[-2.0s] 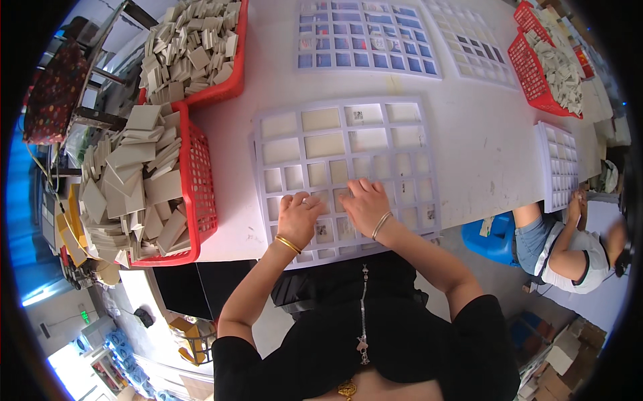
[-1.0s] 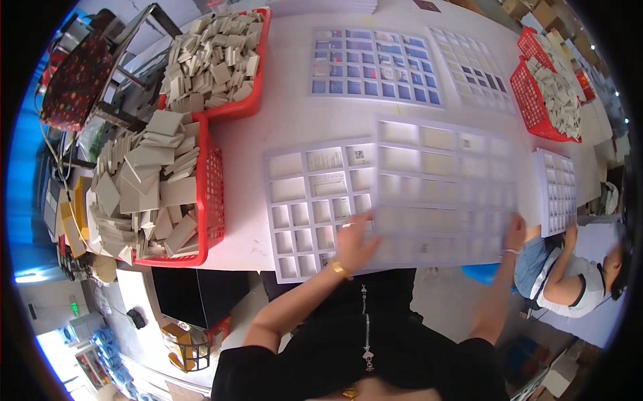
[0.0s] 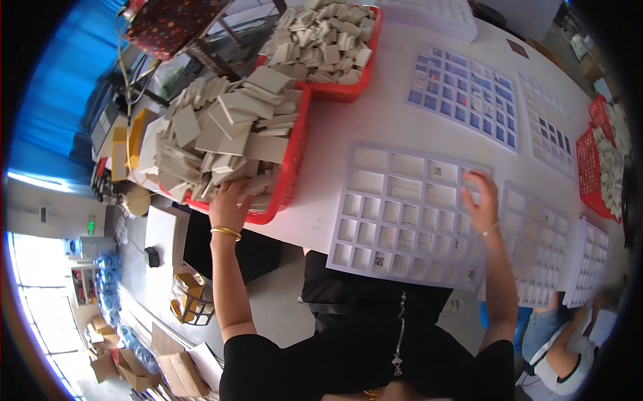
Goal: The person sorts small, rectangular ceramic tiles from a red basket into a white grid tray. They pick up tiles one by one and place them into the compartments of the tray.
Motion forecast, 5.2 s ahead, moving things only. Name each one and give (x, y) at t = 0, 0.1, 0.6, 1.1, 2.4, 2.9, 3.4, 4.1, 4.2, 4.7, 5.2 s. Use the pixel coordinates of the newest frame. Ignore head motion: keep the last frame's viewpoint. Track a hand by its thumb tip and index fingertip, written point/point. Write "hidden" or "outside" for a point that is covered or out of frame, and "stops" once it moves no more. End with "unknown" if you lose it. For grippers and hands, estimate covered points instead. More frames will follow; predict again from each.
large beige tile: hidden (230, 190) (411, 202) (471, 177) (413, 161) (423, 165) stops
large beige tile: hidden hidden (391, 202) (408, 185) (409, 187) (418, 188) stops
small beige tile: hidden hidden hidden hidden hidden hidden hidden (400, 184) (400, 193) (411, 216) (412, 219)
small beige tile: hidden hidden hidden hidden hidden hidden hidden (385, 179) (386, 185) (373, 201) (383, 208)
left hand: (247, 199)/(240, 183) (241, 199)/(237, 185) (374, 216)/(375, 206) (391, 183)/(392, 177) (387, 202)/(391, 202) (340, 71)/(329, 61) (334, 66)/(322, 61) (387, 180)/(391, 176) (388, 185)/(393, 182) (383, 201)/(382, 199) (392, 213)/(393, 208)
right hand: (465, 189)/(469, 177) (446, 199)/(448, 187) (385, 219)/(401, 196) (464, 186)/(476, 174) (412, 176)/(411, 175) (404, 185)/(407, 178) (405, 186)/(406, 179) (406, 183)/(409, 175) (406, 192)/(408, 187) (417, 214)/(420, 208) (414, 214)/(414, 205)

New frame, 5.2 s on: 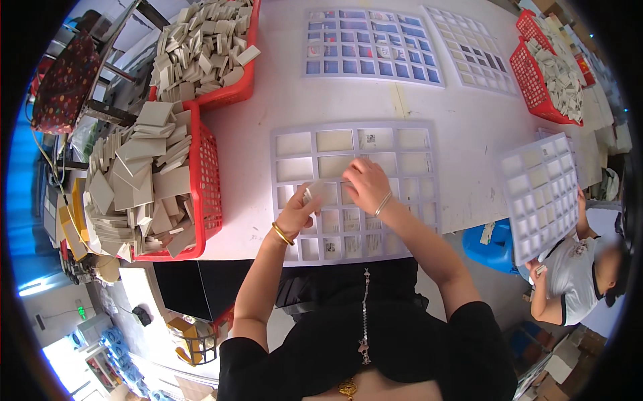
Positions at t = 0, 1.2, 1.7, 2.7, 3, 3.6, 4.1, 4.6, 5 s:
white grid tray: (357, 190) (357, 190) (357, 190) (357, 190) (357, 190) (396, 185) (506, 175) stops
grid tray with blue printed backing: (372, 44) (372, 44) (372, 44) (372, 44) (372, 44) (372, 44) (372, 44) (369, 44) (364, 92)
small beige tile: (312, 192) (327, 198) (328, 193) (328, 193) (328, 193) (328, 193) hidden hidden hidden
small beige tile: hidden (360, 210) (356, 222) (350, 219) (349, 219) (392, 211) hidden hidden hidden
small beige tile: hidden hidden hidden (329, 220) (330, 220) (374, 211) hidden hidden hidden
left hand: (322, 195)/(324, 188) (322, 189)/(322, 187) (321, 196)/(325, 187) (322, 230)/(331, 221) (315, 236)/(328, 226) (329, 219)/(318, 195) (348, 135)/(339, 115) (309, 106)/(291, 82) (287, 158)/(275, 144)
right hand: (348, 187)/(344, 178) (364, 207)/(367, 195) (361, 218)/(359, 210) (356, 224)/(357, 220) (356, 226)/(357, 223) (465, 189)/(478, 183) (507, 148)/(525, 143) (430, 96)/(446, 88) (450, 149)/(458, 135)

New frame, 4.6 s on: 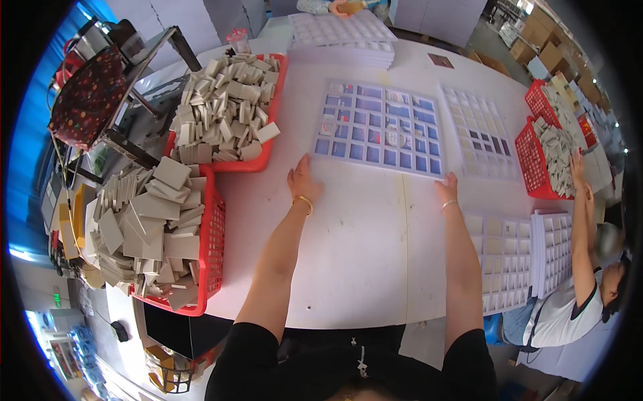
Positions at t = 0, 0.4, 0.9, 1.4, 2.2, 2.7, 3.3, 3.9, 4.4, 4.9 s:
grid tray with blue printed backing: (382, 126) (370, 181) (347, 266) stops
large beige tile: hidden hidden hidden hidden (173, 286) (291, 320) (383, 255) (345, 220) (332, 217) (329, 219)
large beige tile: hidden hidden hidden hidden hidden (286, 319) (322, 243) (338, 242) (335, 241) (330, 243)
left hand: (316, 183)/(303, 157) (289, 232)/(280, 217) (264, 324)/(265, 316) (194, 305)/(179, 285) (180, 288)/(178, 276) (279, 324)/(273, 307) (308, 242)/(308, 235) (322, 254)/(335, 247) (322, 257)/(334, 250) (256, 138)/(248, 131)
right hand: (433, 181)/(449, 172) (444, 237)/(454, 224) (448, 288)/(452, 278) (432, 276)/(435, 267) (407, 284)/(408, 274) (322, 312)/(321, 292) (397, 255)/(403, 242) (359, 211)/(359, 208) (341, 220)/(339, 217) (345, 226)/(344, 223)

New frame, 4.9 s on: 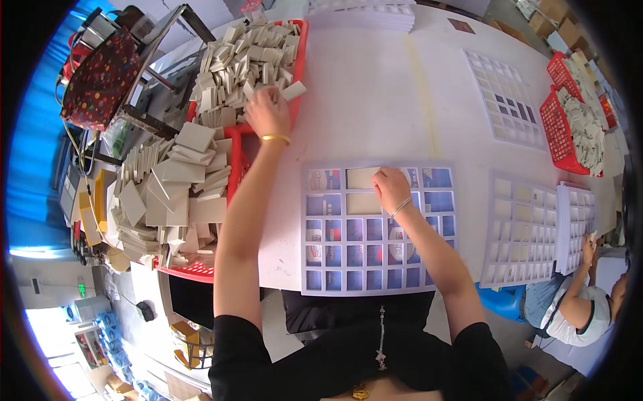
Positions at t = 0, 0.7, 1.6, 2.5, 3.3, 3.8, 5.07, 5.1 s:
small beige tile: hidden hidden (290, 102) (374, 227) (373, 229) hidden (374, 231) (374, 231)
small beige tile: hidden hidden (264, 95) (320, 230) (343, 234) (350, 231) stops
small beige tile: hidden hidden hidden (321, 235) (342, 242) (355, 239) (389, 238) (385, 244)
small beige tile: hidden hidden hidden (322, 242) (341, 246) (353, 248) hidden hidden
left hand: (284, 99)/(275, 92) (272, 85)/(262, 77) (266, 103)/(262, 102) (312, 223)/(326, 219) (334, 222)/(340, 226) (350, 232)/(348, 221) (343, 230)/(348, 215) (341, 232)/(347, 217)
right hand: (377, 187)/(376, 184) (376, 188)/(375, 185) (377, 188)/(373, 184) (381, 221)/(378, 216) (375, 232)/(375, 224) (361, 239)/(363, 230) (400, 238)/(403, 230) (396, 241)/(399, 234)

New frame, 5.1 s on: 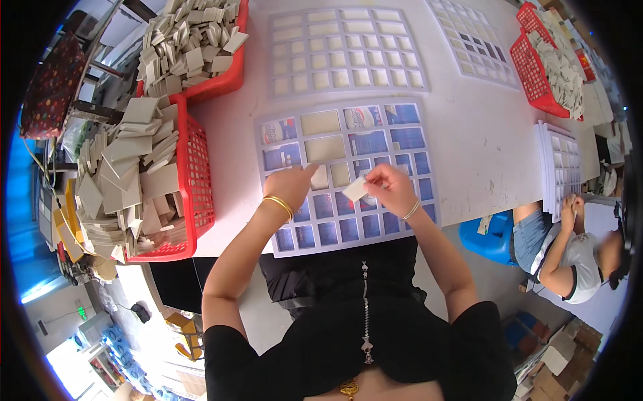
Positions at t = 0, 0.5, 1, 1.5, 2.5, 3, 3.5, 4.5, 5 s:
grid tray with blue printed backing: (347, 174) (347, 174) (347, 174) (347, 174) (350, 178) (441, 182) (495, 169) stops
small beige tile: (356, 189) (346, 203) (344, 208) (345, 207) (347, 206) (347, 206) hidden hidden hidden
small beige tile: hidden hidden (310, 202) (325, 211) (326, 211) (326, 211) hidden hidden hidden
left hand: (305, 183)/(310, 167) (311, 191)/(311, 183) (305, 195)/(302, 189) (276, 213)/(272, 206) (271, 221)/(254, 204) (368, 217)/(363, 192) (291, 126)/(274, 111) (254, 234)/(254, 227) (117, 187)/(102, 178)
right hand: (367, 184)/(369, 176) (352, 196)/(351, 192) (339, 204)/(340, 192) (332, 207)/(329, 200) (436, 180)/(446, 165) (505, 182)/(514, 183) (458, 127)/(475, 114) (453, 198)/(460, 184) (419, 169)/(420, 153)

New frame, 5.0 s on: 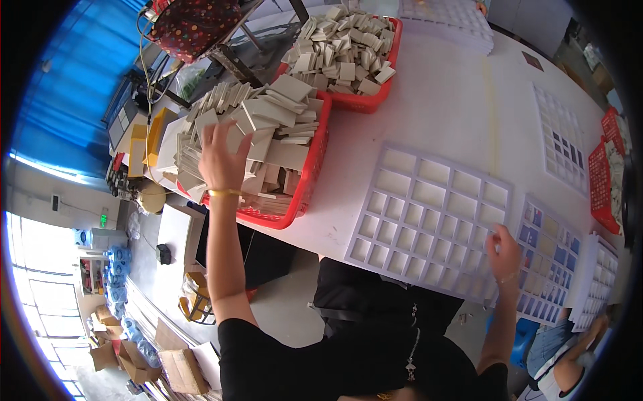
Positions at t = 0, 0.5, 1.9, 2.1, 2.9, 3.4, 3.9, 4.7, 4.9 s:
large beige tile: hidden (263, 113) (481, 209) (484, 207) (458, 176) (440, 169) (433, 168) (427, 172) (427, 172)
large beige tile: hidden hidden (414, 179) (425, 185) (426, 195) stops
left hand: (245, 137)/(236, 122) (249, 129)/(267, 115) (406, 176)/(410, 165) (414, 181)/(411, 178) (418, 194)/(400, 202) (417, 207)/(415, 200) (419, 207)/(420, 199) (415, 205)/(416, 198) (404, 111)/(396, 94)
right hand: (490, 239)/(495, 226) (451, 227)/(454, 217) (484, 213)/(492, 204) (489, 213)/(495, 210) (468, 183)/(472, 181) (451, 170)/(450, 165) (445, 166)/(443, 163) (438, 185)/(435, 184) (435, 189)/(434, 184)

